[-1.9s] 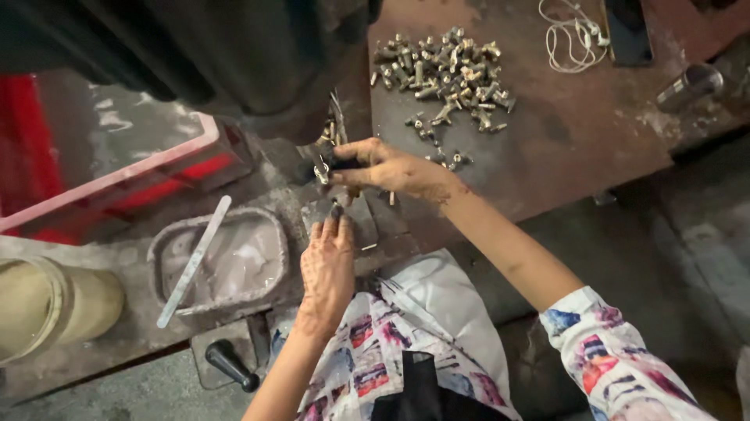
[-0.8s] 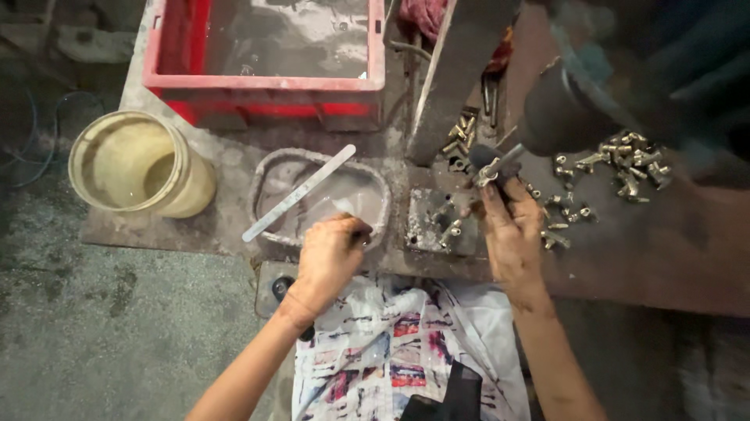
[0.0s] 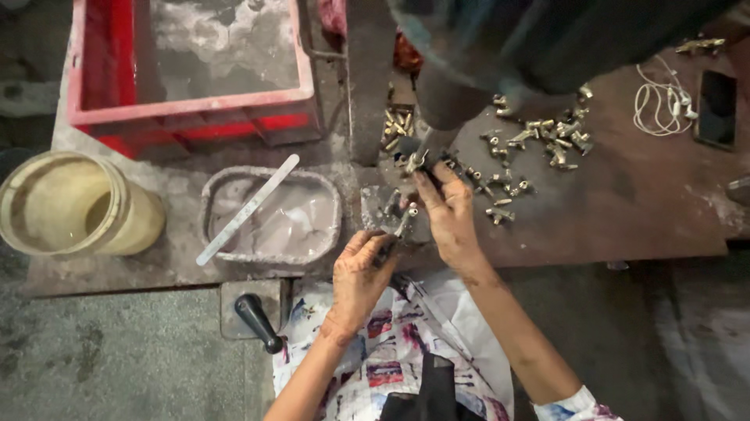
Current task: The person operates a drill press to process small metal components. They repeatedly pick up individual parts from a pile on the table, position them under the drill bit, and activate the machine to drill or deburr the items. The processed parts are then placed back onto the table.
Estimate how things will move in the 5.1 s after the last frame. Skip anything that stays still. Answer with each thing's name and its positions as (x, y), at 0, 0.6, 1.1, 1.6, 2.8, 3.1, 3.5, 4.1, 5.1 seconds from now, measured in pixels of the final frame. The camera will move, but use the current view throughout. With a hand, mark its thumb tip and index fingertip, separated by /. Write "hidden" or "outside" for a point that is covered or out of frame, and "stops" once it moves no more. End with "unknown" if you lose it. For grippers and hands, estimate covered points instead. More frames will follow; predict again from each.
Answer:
dark round holder block: (416, 153) (419, 150) (418, 149) (417, 157) (419, 180) (428, 159) (418, 170) (421, 148) (409, 150)
brass valve body: (407, 218) (407, 218) (407, 218) hidden (413, 179) (416, 163) (397, 174) (404, 158) (408, 155)
left hand: (395, 254)/(391, 237) (399, 231)/(390, 211) (381, 216)/(377, 195) (405, 194)/(396, 155) (410, 201)/(407, 178) (400, 176)/(399, 149) (499, 195)/(512, 169) (447, 231)/(472, 208) (450, 217)/(452, 208)
right hand: (418, 173)/(409, 160) (415, 176)/(404, 171) (416, 176)/(406, 175) (423, 182)/(415, 177) (418, 201)/(410, 186) (421, 183)/(415, 175) (413, 184)/(411, 172) (425, 175)/(410, 167) (421, 171)/(406, 161)

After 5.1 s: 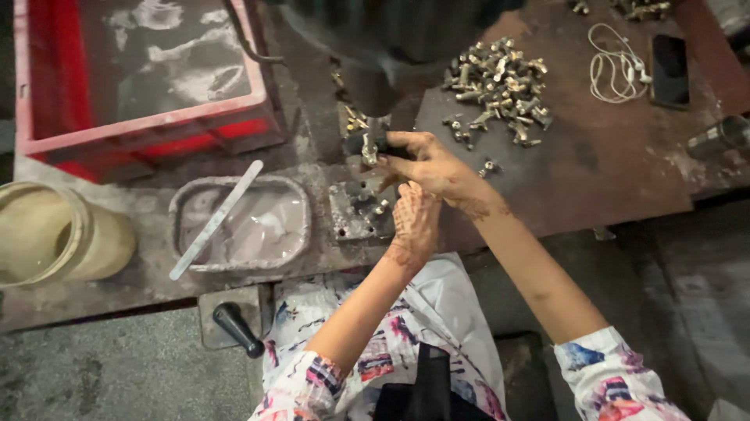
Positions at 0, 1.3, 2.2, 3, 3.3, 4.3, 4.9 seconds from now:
dark round holder block: (366, 144) (359, 142) (368, 144) (370, 151) (371, 152) (395, 206) (370, 166)
brass valve body: (380, 209) (380, 209) (380, 209) (380, 209) (380, 209) hidden (364, 171)
small metal pin: hidden (280, 239) (347, 232) hidden hidden hidden hidden
left hand: (426, 208)/(428, 198) (275, 238)/(278, 229) (351, 237)/(346, 222) (333, 242)/(327, 222) (327, 216)/(312, 186) (262, 203)/(252, 178) (356, 186)/(350, 168)
right hand: (379, 163)/(365, 155) (366, 164)/(356, 149) (372, 171)/(362, 160) (372, 174)/(362, 169) (378, 178)/(369, 169) (391, 224)/(393, 207) (373, 185)/(365, 175)

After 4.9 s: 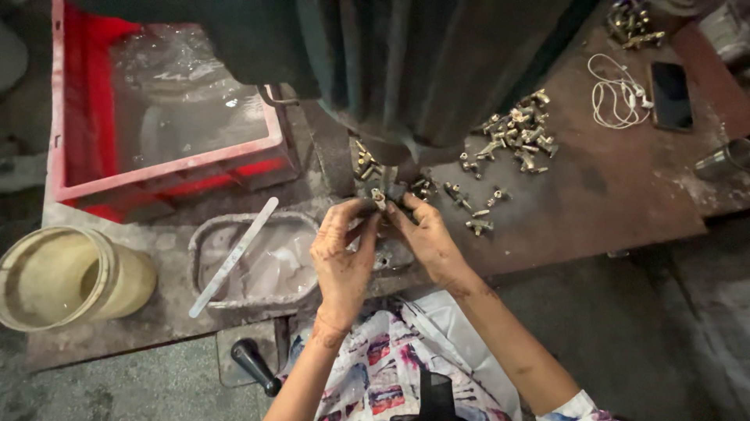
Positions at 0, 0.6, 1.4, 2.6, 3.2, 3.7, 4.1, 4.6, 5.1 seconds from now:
dark round holder block: (384, 193) (396, 190) (384, 170) (395, 191) (379, 172) (381, 176) (382, 178) (388, 181) (384, 176)
brass valve body: (379, 198) (391, 186) (370, 177) (382, 188) (386, 181) (385, 185) stops
left hand: (375, 217)/(368, 199) (374, 225)/(363, 201) (436, 276)/(440, 272) (419, 309)/(423, 297) (300, 276)/(304, 269) (357, 276)/(356, 266) (379, 269)/(373, 254) (375, 227)/(371, 221) (355, 268)/(350, 246)
right hand: (388, 212)/(380, 201) (391, 204)/(388, 202) (390, 191)/(379, 182) (390, 191)/(377, 185) (379, 195)/(370, 181) (384, 197)/(375, 188) stops

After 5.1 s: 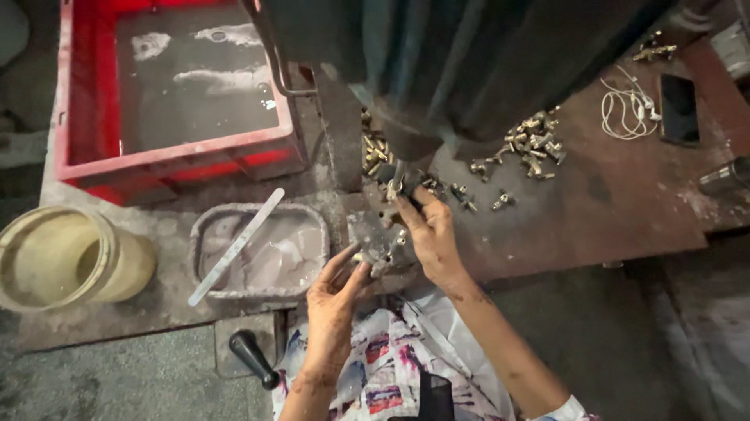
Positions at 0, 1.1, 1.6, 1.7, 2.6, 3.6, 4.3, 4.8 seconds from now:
dark round holder block: (398, 178) (410, 235) (397, 193) (405, 194) (400, 183) (396, 168) (382, 174) (394, 173)
brass valve body: (397, 242) hidden (393, 192) (397, 195) (376, 187) (389, 173) (377, 174) (397, 179)
left hand: (364, 268)/(359, 246) (277, 236)/(272, 218) (386, 218)/(383, 191) (391, 214)/(386, 184) (422, 239)/(423, 218) (386, 254)/(390, 226) (461, 261)/(469, 247) (295, 274)/(304, 256)
right hand: (397, 202)/(387, 194) (412, 257)/(408, 241) (399, 211)/(389, 197) (398, 209)/(389, 196) (388, 200)/(406, 185) (409, 184)/(390, 172) (396, 194)/(381, 183) (396, 193)/(387, 184)

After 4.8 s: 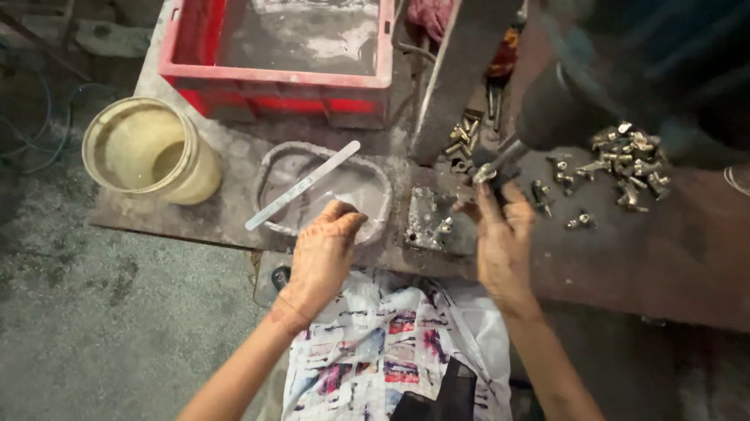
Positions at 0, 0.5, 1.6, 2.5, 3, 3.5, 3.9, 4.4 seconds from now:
dark round holder block: (491, 167) (480, 165) (473, 180) (480, 186) (453, 277) (465, 226) (482, 180) (491, 169)
brass valve body: (484, 174) (480, 174) (472, 184) (470, 188) hidden hidden hidden hidden
brass valve body: (443, 229) (443, 229) (443, 229) (443, 229) (443, 229) (449, 230) (481, 187) (480, 162)
left hand: (352, 237)/(366, 222) (347, 227)/(353, 220) (438, 217)/(446, 200) (467, 208)/(479, 177) (436, 281)/(444, 267) (449, 250)/(450, 220) (488, 204)/(499, 174) (465, 198)/(468, 172)
right hand: (487, 188)/(480, 176) (476, 190)/(471, 171) (475, 195)/(470, 180) (473, 204)/(467, 192) (452, 300)/(446, 279) (461, 244)/(475, 224) (477, 208)/(472, 192) (482, 193)/(480, 180)

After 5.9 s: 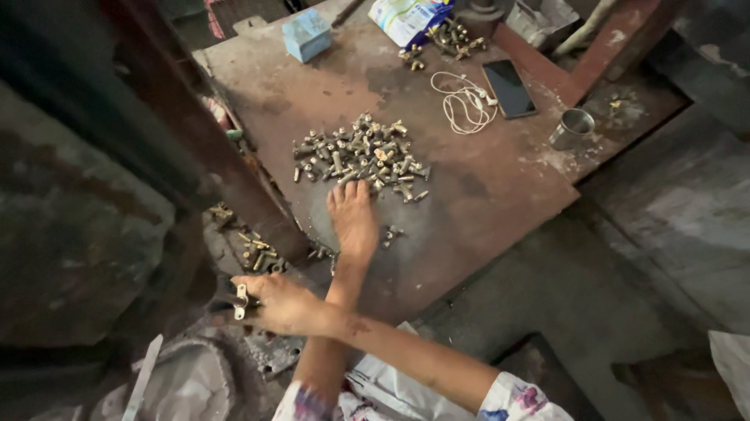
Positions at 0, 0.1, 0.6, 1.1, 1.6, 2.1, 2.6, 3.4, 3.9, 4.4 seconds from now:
dark round holder block: (227, 297) (231, 289) (229, 307) (222, 316) (226, 271) (198, 296) (208, 283) (215, 283) (226, 278) (265, 275)
brass valve body: (240, 301) (243, 294) (242, 294) (232, 309) (241, 297) (203, 317) (220, 304) (229, 306) (242, 294) (283, 291)
small metal pin: hidden hidden hidden (341, 284) (314, 310) (281, 342) (239, 382) hidden hidden hidden
left hand: (367, 199)/(367, 185) (375, 226)/(373, 213) (323, 354)/(313, 328) (313, 325)/(314, 300) (302, 401)/(299, 386) (208, 418)/(214, 397) (251, 387)/(247, 375) (272, 325)/(264, 317) (222, 382)/(199, 355) (251, 353)/(244, 325)
right hand: (233, 321)/(231, 278) (234, 311)/(244, 267) (233, 334)/(252, 314) (215, 342)/(218, 305) (211, 286)/(225, 279) (183, 310)/(200, 298) (197, 295)/(215, 289) (201, 291)/(214, 286) (218, 285)/(236, 288) (269, 300)/(271, 280)

